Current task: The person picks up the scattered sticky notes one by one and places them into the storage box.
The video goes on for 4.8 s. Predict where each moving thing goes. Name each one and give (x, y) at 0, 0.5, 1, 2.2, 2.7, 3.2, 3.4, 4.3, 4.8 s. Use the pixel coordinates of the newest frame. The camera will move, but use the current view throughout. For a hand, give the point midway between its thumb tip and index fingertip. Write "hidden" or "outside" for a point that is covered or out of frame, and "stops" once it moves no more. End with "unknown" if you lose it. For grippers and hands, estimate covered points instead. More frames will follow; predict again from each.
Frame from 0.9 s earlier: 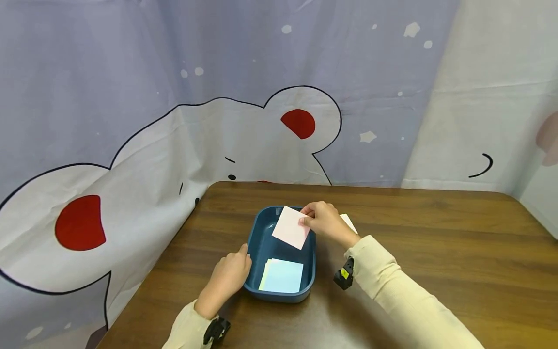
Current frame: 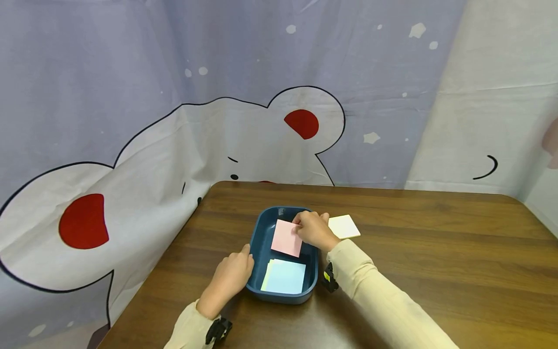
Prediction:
right hand: (293, 228) (293, 235) (294, 234) (298, 228) (327, 213) (352, 219) (354, 227) (346, 233) (344, 233)

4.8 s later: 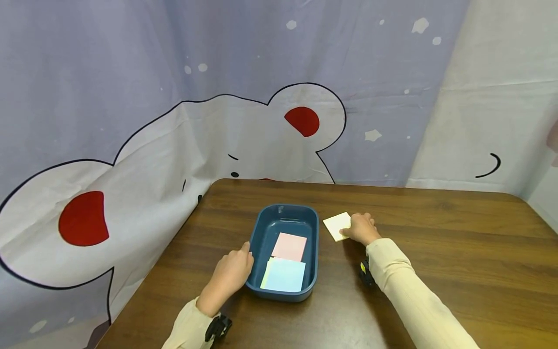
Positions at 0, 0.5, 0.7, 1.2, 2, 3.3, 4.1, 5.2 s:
yellow sticky note pad: (340, 227) (339, 231) (339, 230) (340, 230) (341, 219) (301, 219) (286, 232) (286, 241)
right hand: (344, 231) (344, 234) (344, 235) (348, 228) (349, 210) (309, 209) (292, 217) (290, 224)

